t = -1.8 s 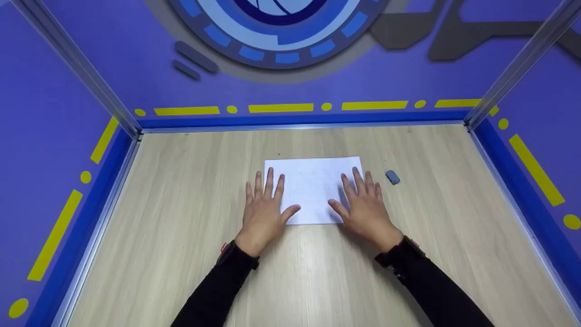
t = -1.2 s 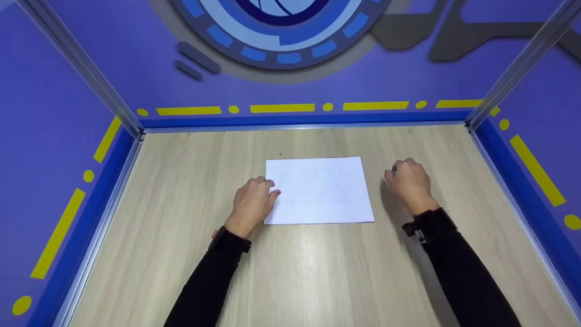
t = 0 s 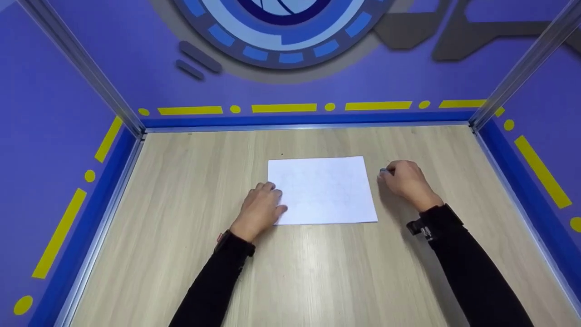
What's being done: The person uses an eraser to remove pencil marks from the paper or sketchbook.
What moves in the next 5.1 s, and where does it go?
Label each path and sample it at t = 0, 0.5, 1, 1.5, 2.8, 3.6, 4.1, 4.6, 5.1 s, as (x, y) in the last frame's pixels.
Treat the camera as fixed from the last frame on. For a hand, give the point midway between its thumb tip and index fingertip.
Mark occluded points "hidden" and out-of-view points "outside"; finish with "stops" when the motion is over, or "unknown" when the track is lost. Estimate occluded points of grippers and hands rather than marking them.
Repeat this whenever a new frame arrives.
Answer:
small blue-gray eraser: (384, 172) (367, 175) (343, 177) (302, 173) (302, 173) (343, 165) (292, 174) (321, 168) (365, 164)
right hand: (386, 176) (370, 181) (348, 185) (307, 181) (308, 182) (346, 174) (298, 182) (325, 177) (367, 173)

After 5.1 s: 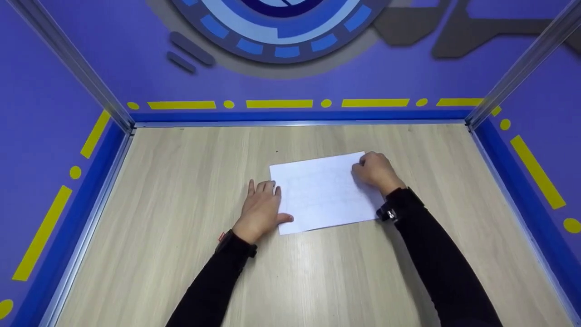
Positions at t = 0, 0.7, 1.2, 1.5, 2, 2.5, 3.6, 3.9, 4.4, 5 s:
small blue-gray eraser: (361, 163) (295, 168) (295, 169) (308, 166) (356, 163) (349, 160) (311, 166) (345, 162) (363, 161) (294, 170)
right hand: (364, 172) (300, 177) (299, 178) (312, 176) (357, 171) (350, 169) (316, 176) (348, 172) (363, 171) (300, 178)

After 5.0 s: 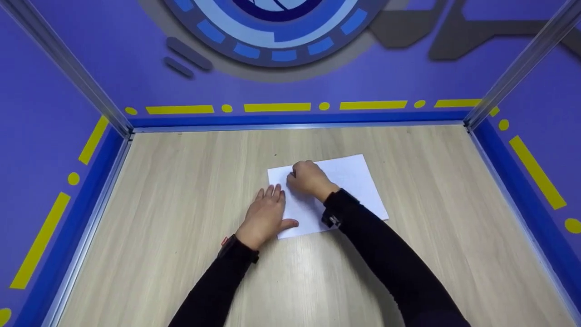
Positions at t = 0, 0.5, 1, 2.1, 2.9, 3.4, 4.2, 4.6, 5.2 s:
small blue-gray eraser: (293, 174) (325, 165) (364, 162) (302, 169) (362, 164) (331, 165) (317, 165) (344, 163) (359, 162)
right hand: (299, 182) (329, 175) (367, 172) (305, 179) (363, 172) (334, 173) (321, 175) (347, 172) (362, 171)

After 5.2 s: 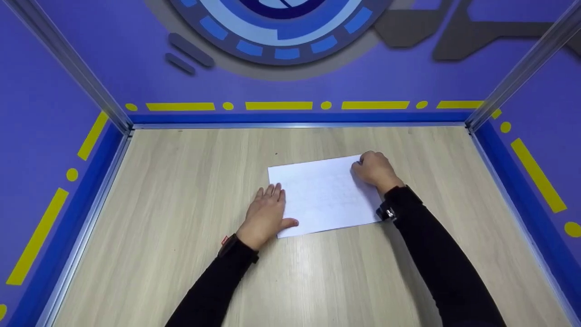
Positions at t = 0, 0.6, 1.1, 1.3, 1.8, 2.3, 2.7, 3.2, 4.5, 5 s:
small blue-gray eraser: (360, 162) (313, 166) (333, 162) (344, 161) (360, 160) (347, 162) (316, 163) (352, 160) (329, 164) (362, 159)
right hand: (363, 171) (319, 174) (336, 172) (346, 171) (362, 170) (347, 171) (321, 173) (354, 170) (335, 172) (363, 170)

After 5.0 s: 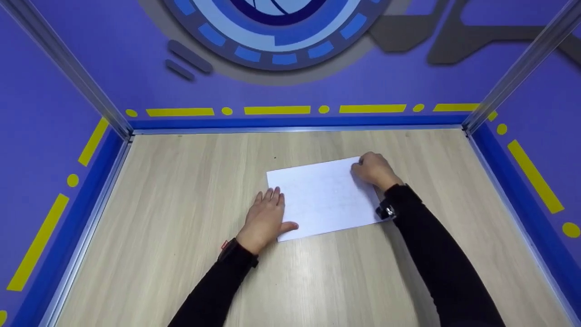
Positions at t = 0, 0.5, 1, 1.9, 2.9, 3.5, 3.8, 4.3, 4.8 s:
small blue-gray eraser: (360, 162) (365, 163) (346, 169) (294, 178) (364, 171) (315, 174) (286, 179) (310, 174) (360, 171)
right hand: (361, 172) (367, 173) (345, 178) (298, 187) (367, 181) (318, 183) (291, 188) (314, 184) (359, 179)

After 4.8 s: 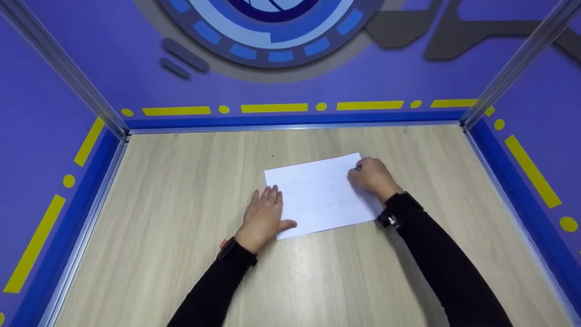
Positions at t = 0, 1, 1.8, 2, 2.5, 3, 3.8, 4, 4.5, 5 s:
small blue-gray eraser: (358, 168) (361, 167) (286, 176) (281, 179) (311, 175) (362, 170) (358, 169) (335, 173) (279, 180) (286, 179)
right hand: (357, 176) (362, 176) (291, 186) (285, 189) (314, 184) (362, 180) (357, 178) (335, 182) (285, 190) (290, 189)

